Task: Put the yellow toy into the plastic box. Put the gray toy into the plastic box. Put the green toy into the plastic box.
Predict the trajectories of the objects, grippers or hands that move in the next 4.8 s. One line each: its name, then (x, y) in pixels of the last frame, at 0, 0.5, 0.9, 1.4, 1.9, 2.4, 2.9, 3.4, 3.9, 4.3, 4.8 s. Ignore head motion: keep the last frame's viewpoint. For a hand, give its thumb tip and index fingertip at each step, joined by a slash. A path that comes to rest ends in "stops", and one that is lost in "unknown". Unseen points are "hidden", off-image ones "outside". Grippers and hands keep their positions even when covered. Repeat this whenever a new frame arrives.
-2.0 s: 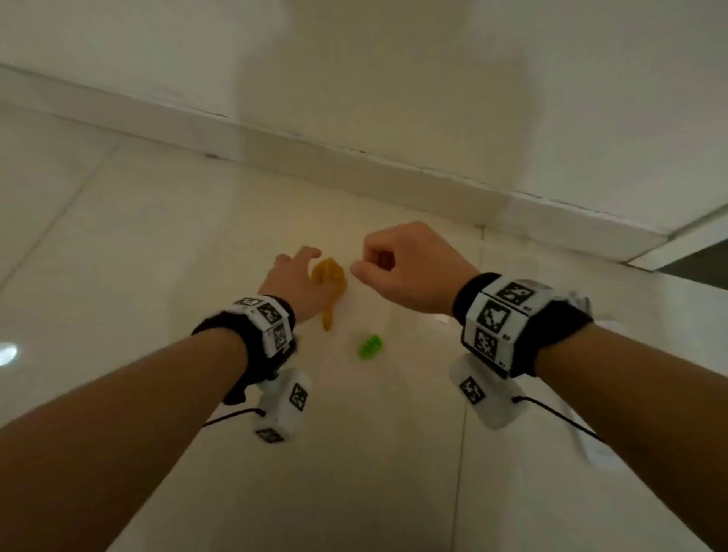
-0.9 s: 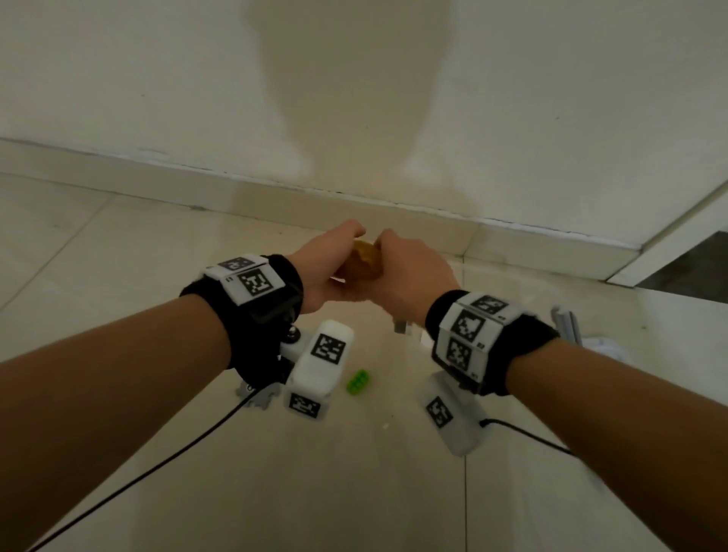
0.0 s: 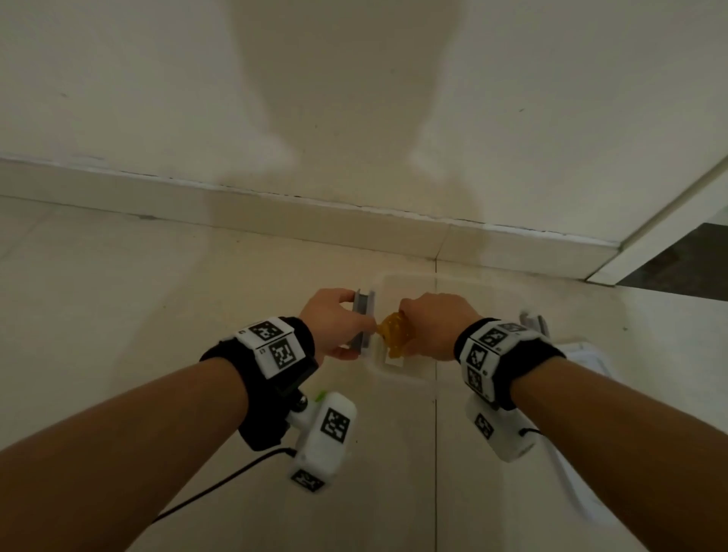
flat gray toy with eyes: (210, 421) (210, 421) (210, 421) (228, 420) (249, 412) (316, 283) (430, 333) (415, 369) (402, 368) stops
green toy brick: (320, 396) (320, 396) (320, 396) (320, 396) (320, 396) (320, 396) (320, 396) (320, 396) (316, 412) (285, 355) (345, 297)
clear plastic box: (446, 328) (446, 328) (446, 328) (446, 328) (446, 328) (446, 328) (446, 328) (414, 337) stops
left hand: (377, 327)/(364, 298) (362, 313)/(356, 292) (262, 363)/(215, 360) (243, 409)/(213, 409) (253, 437)/(232, 400) (324, 293)/(314, 286) (382, 312)/(341, 287) (349, 314)/(333, 312) (337, 403)/(312, 396) (296, 343)/(285, 351) (353, 309)/(347, 296)
right hand: (399, 345)/(410, 319) (389, 345)/(399, 312) (367, 273)/(388, 280) (344, 299)/(365, 306) (343, 311)/(365, 326) (334, 291)/(348, 282) (449, 333)/(448, 337) (435, 365)/(431, 369) (443, 346)/(447, 353) (424, 306)/(434, 322) (341, 309)/(338, 274)

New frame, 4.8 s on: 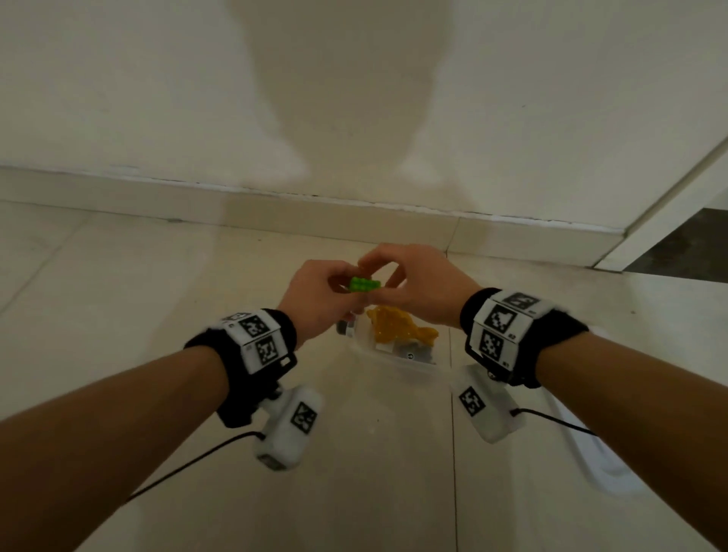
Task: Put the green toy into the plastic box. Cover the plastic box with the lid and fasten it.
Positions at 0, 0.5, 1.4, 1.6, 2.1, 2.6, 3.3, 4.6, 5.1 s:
green toy brick: (364, 285) (438, 309) (474, 337) (474, 337) (474, 337) (474, 337) (474, 337) hidden hidden
white lid with gray handle: (594, 444) (594, 444) (594, 444) (594, 444) (594, 444) (630, 387) (635, 251) (468, 311) (486, 310)
left hand: (373, 294)/(367, 283) (369, 289)/(371, 278) (370, 312)/(357, 305) (375, 311)/(364, 310) (384, 302)/(374, 307) (382, 284)/(379, 308) (371, 289)/(376, 313) (387, 305)/(375, 322) (388, 306)/(374, 314)
right hand: (362, 293)/(358, 263) (448, 316)/(441, 304) (487, 299)/(475, 301) (536, 284)/(522, 286) (591, 361)/(608, 358) (593, 387)/(604, 386) (526, 275)/(541, 264) (529, 276)/(550, 262) (520, 324)/(535, 345)

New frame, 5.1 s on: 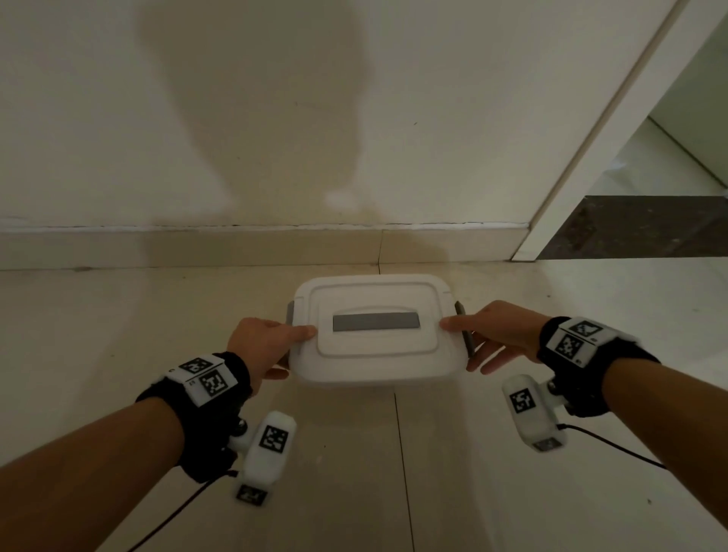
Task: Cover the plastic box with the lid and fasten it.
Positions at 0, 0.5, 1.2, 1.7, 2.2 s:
clear plastic box: (379, 359) (379, 359) (388, 356) (395, 266) (418, 256)
white lid with gray handle: (377, 324) (380, 328) (387, 324) (394, 227) (418, 222)
left hand: (314, 329)/(303, 339) (320, 331)/(308, 338) (314, 318)/(310, 334) (307, 275)/(309, 253) (335, 274)/(332, 253)
right hand: (441, 325)/(461, 343) (446, 329)/(465, 344) (444, 331)/(453, 340) (440, 257)/(444, 268) (458, 255)/(457, 262)

